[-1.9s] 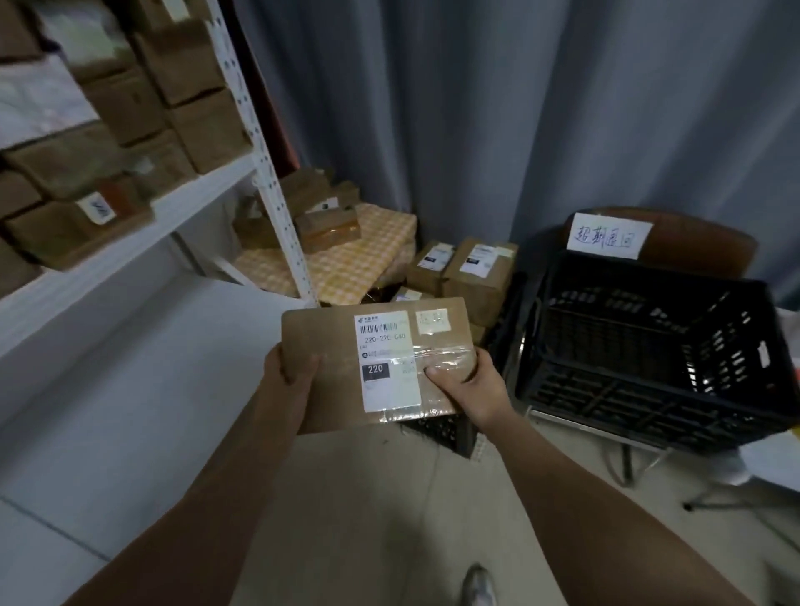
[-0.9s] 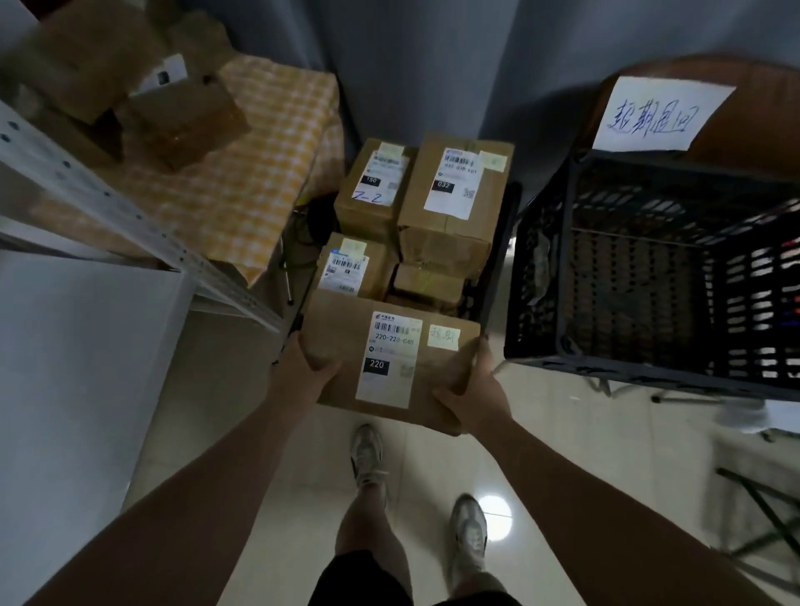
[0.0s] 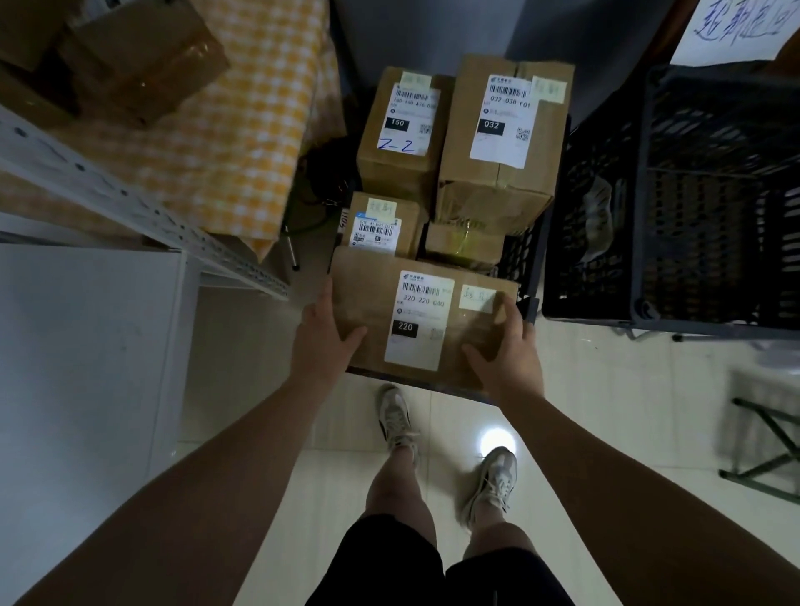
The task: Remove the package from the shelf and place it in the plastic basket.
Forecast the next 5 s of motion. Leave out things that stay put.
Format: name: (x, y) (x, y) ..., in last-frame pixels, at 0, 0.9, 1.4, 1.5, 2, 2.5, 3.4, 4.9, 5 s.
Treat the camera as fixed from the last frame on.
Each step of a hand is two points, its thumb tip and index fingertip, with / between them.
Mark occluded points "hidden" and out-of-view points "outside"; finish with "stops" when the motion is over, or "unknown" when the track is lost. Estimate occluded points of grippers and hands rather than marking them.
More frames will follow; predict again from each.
wide cardboard box with 220 label: (421, 322) (439, 300) (764, 190) outside (749, 193) (667, 194) (783, 192) hidden hidden
left hand: (366, 327)/(326, 272) (368, 283)/(342, 289) (672, 177)/(590, 180) (735, 169)/(651, 151) (704, 249)/(679, 182) (621, 241)/(624, 194) (751, 135)/(746, 105) unknown
right hand: (465, 345)/(506, 293) (489, 292)/(527, 271) outside outside (757, 240)/(782, 185) (686, 248)/(697, 209) outside/(788, 118) unknown

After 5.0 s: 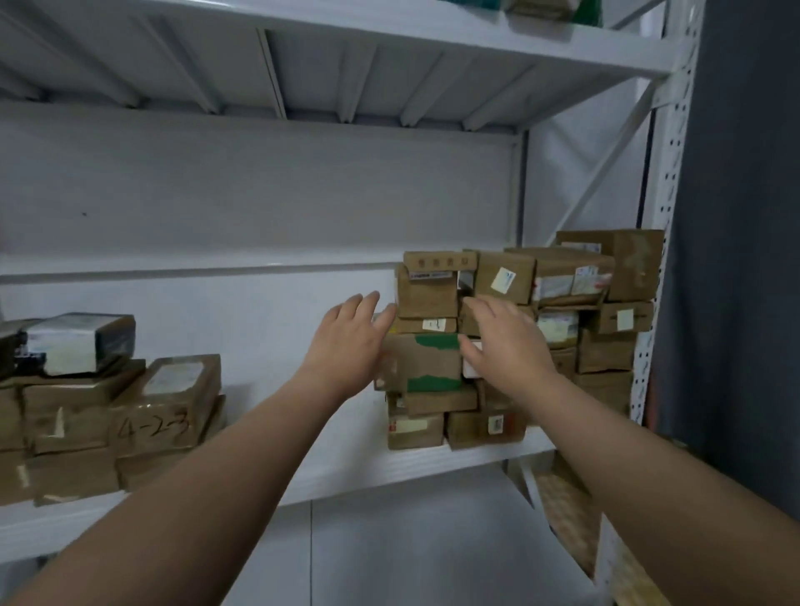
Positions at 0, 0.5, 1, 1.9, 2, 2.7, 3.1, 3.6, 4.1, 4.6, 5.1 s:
flat cardboard box with blue-white label: (440, 262) (452, 257) (421, 220) (347, 255) (344, 258) (234, 299) (198, 341) (180, 366) (188, 362) (170, 377) (170, 377)
left hand: (390, 345)/(392, 296) (421, 278)/(435, 239) (424, 282)/(410, 264) (313, 231)/(317, 219) (308, 230)/(307, 219) (161, 338)/(160, 302) (148, 383)/(174, 360) (153, 392)/(184, 362) (192, 373)/(192, 357) (336, 333)/(336, 311) (416, 289)/(412, 257)
right hand: (457, 330)/(464, 292) (465, 260)/(476, 245) (440, 251)/(454, 234) (372, 195)/(392, 171) (373, 201)/(376, 197) (285, 283)/(289, 278) (199, 338)/(207, 329) (192, 368)/(189, 364) (227, 356)/(222, 352) (382, 319)/(379, 311) (444, 286)/(452, 262)

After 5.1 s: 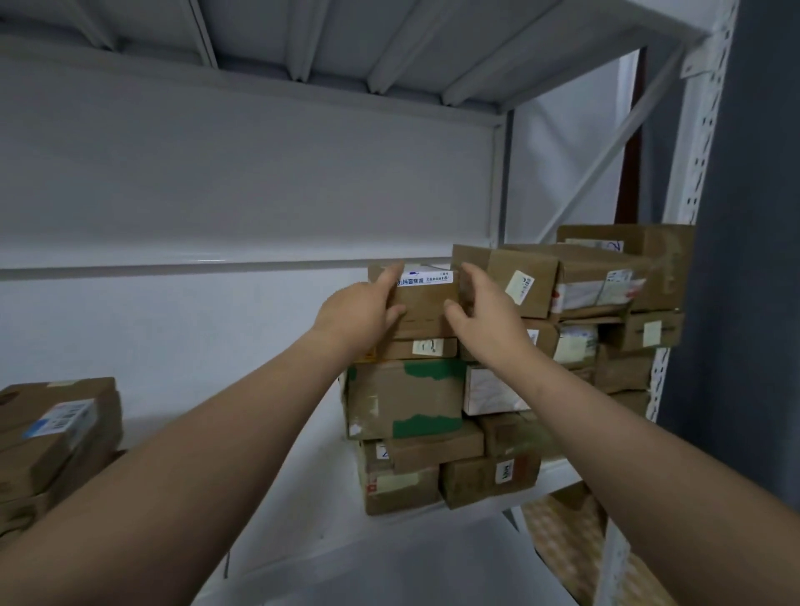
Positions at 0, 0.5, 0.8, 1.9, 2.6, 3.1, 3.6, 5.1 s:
small cardboard box marked 2-1-5: (419, 297) (414, 266) (420, 266) (532, 450) outside outside outside outside
left hand: (403, 300)/(397, 255) (406, 297)/(399, 289) (383, 284)/(359, 261) (487, 459)/(471, 447) outside outside outside outside
right hand: (444, 297)/(454, 263) (450, 283)/(461, 284) (446, 306)/(463, 277) (578, 476)/(593, 473) outside outside outside outside

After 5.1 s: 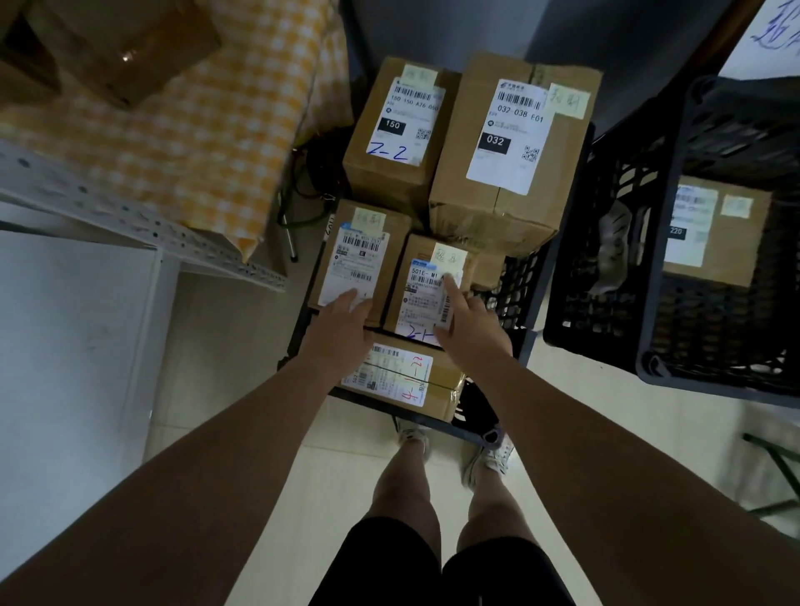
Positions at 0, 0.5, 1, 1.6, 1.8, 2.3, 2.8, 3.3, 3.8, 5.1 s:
left hand: (371, 327)/(368, 293) (352, 333)/(344, 290) (302, 555)/(255, 479) unknown
right hand: (439, 322)/(450, 269) (433, 311)/(440, 262) (425, 466)/(388, 368) unknown

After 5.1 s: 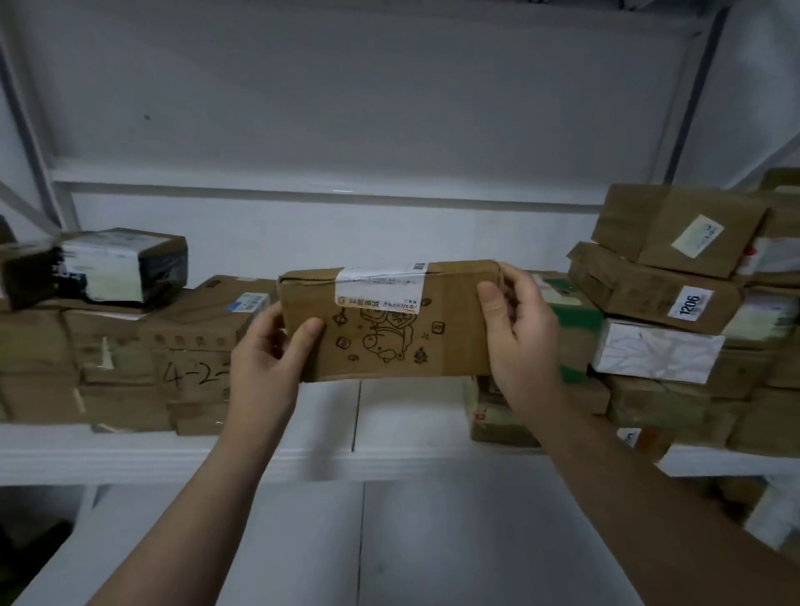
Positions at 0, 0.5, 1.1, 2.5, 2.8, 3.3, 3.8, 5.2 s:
flat Happy New Year cardboard box: (391, 321) (312, 308) (236, 295) (218, 295) stops
cardboard box with green tape: (565, 322) (565, 322) (565, 322) (533, 324) (516, 325) (482, 299) (509, 248) (458, 240)
left hand: (313, 320)/(312, 298) (242, 364)/(276, 320) (213, 339)/(221, 294) (483, 326)/(462, 291) (486, 276)/(471, 304) (436, 276)/(451, 285) (455, 231)/(474, 232) (423, 278)/(383, 247)
right hand: (484, 278)/(479, 263) (357, 272)/(341, 278) (246, 287)/(242, 285) (568, 356)/(575, 329) (586, 335)/(590, 297) (581, 327)/(594, 289) (639, 244)/(667, 193) (517, 284)/(525, 243)

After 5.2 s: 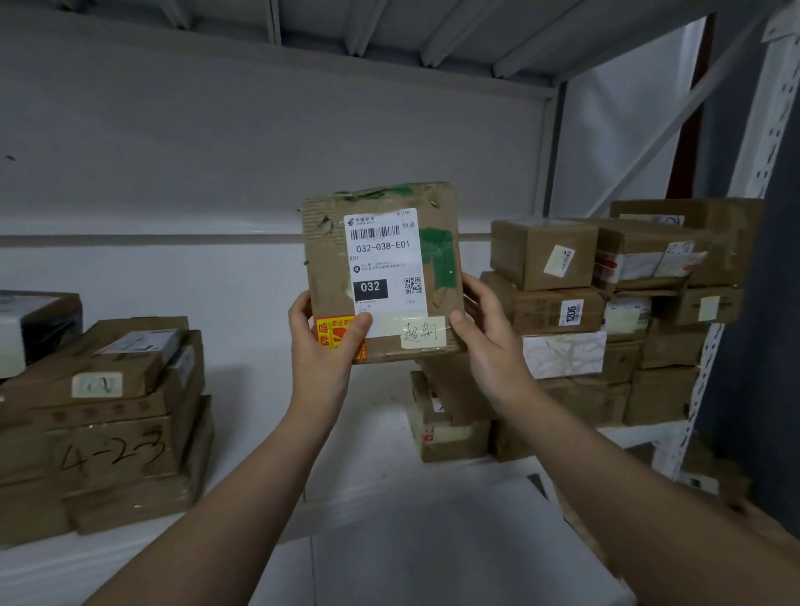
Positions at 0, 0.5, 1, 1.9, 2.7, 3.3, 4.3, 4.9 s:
cardboard box with green tape: (384, 272) (390, 399) outside hidden hidden hidden hidden hidden
left hand: (365, 314)/(322, 288) (324, 450)/(299, 402) outside unknown
right hand: (451, 311)/(453, 274) (421, 462)/(461, 433) outside unknown

